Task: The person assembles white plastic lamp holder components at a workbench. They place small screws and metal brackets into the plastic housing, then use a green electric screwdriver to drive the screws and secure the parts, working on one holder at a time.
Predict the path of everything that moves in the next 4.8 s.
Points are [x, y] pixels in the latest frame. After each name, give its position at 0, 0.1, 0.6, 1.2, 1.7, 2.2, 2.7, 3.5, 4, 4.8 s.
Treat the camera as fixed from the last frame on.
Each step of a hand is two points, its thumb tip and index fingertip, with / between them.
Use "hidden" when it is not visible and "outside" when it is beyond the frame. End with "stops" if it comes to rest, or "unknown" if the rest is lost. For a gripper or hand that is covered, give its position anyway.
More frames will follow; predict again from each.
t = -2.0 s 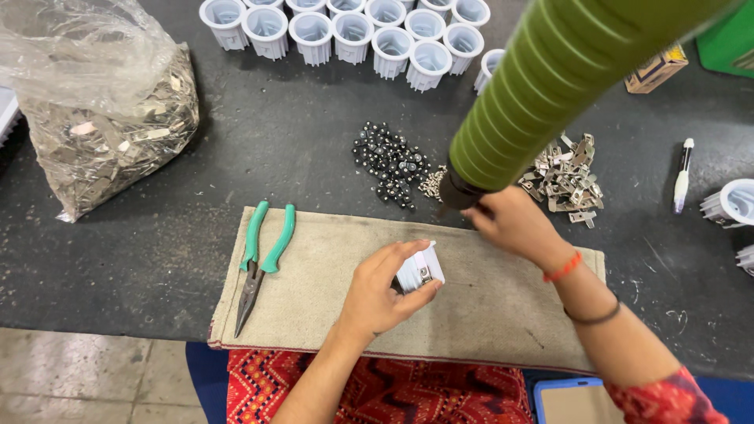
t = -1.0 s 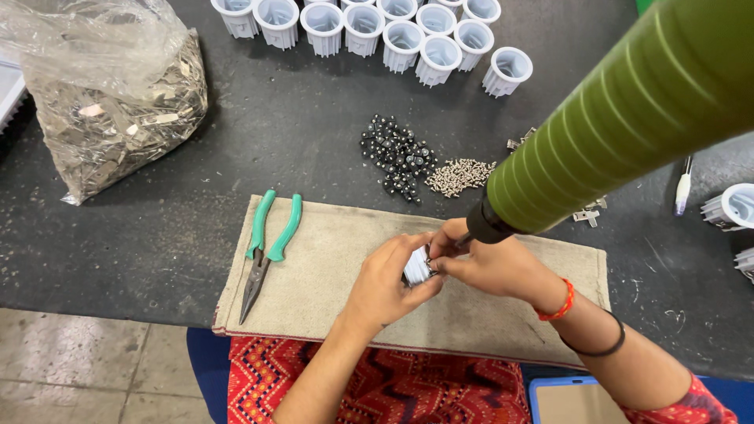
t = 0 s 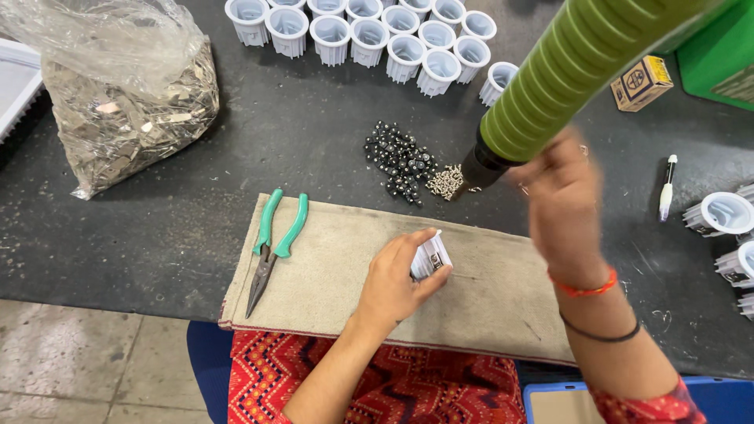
white plastic lamp holder: [430, 257] [429, 258] [429, 259] [428, 261] [431, 264] [439, 265] [438, 264] [417, 270] [407, 270] [417, 258]
green electric screwdriver: [560, 77] [560, 77] [616, 172] [606, 234] [606, 249] [589, 281] [596, 261] [495, 68] stops
small metal bracket: [434, 259] [433, 259] [433, 259] [434, 263] [437, 266] [445, 272] [445, 269] [429, 265] [423, 271] hidden
left hand: [447, 267]/[431, 229] [446, 267]/[430, 230] [447, 269]/[431, 232] [447, 271]/[432, 234] [449, 275]/[435, 234] [459, 286]/[442, 241] [456, 284]/[441, 239] [435, 284]/[410, 227] [437, 291]/[416, 253] [412, 282]/[408, 224]
right hand: [504, 175]/[506, 158] [579, 114]/[582, 89] [529, 181]/[557, 159] [533, 228]/[561, 210] [526, 242]/[553, 221] [521, 275]/[557, 249] [503, 257]/[535, 229] [441, 282]/[449, 260] [431, 289]/[444, 273] [406, 286]/[428, 251]

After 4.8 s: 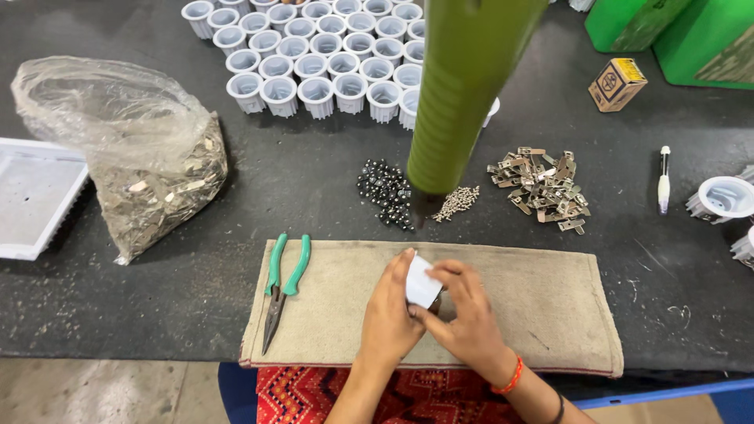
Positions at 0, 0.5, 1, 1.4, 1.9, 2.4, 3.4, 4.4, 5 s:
white plastic lamp holder: [422, 281] [417, 293] [409, 295] [413, 295] [416, 295] [407, 288] [423, 293] [428, 291] [431, 292]
small metal bracket: hidden hidden [497, 210] [486, 282] [488, 280] [474, 278] [425, 291] [429, 290] [433, 293]
left hand: [422, 305]/[408, 249] [435, 307]/[406, 257] [430, 309]/[400, 258] [432, 310]/[404, 258] [433, 309]/[404, 258] [427, 304]/[394, 253] [436, 312]/[417, 264] [441, 304]/[430, 259] [445, 302]/[431, 258]
right hand: [415, 310]/[430, 273] [533, 220]/[538, 204] [503, 213]/[506, 209] [494, 272]/[481, 267] [487, 296]/[485, 277] [476, 289]/[479, 279] [433, 305]/[436, 290] [458, 259]/[453, 250] [458, 236]/[459, 199]

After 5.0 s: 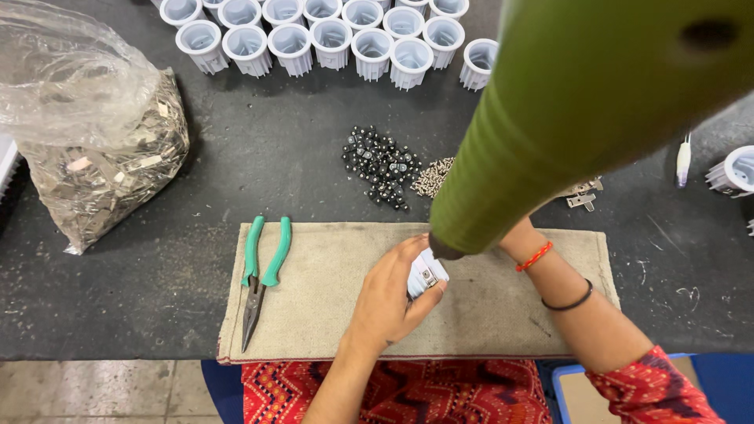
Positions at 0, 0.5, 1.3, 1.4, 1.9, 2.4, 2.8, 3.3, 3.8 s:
green electric screwdriver: [565, 106] [565, 106] [565, 106] [565, 106] [565, 106] [565, 106] [565, 106] [565, 106] [599, 88]
right hand: [454, 208]/[456, 167] [453, 198]/[444, 177] [452, 205]/[446, 193] [455, 206]/[451, 196] [443, 281]/[435, 270] [442, 273]/[437, 259] [450, 281]/[441, 272] [475, 259]/[461, 243] [462, 134]/[488, 107]

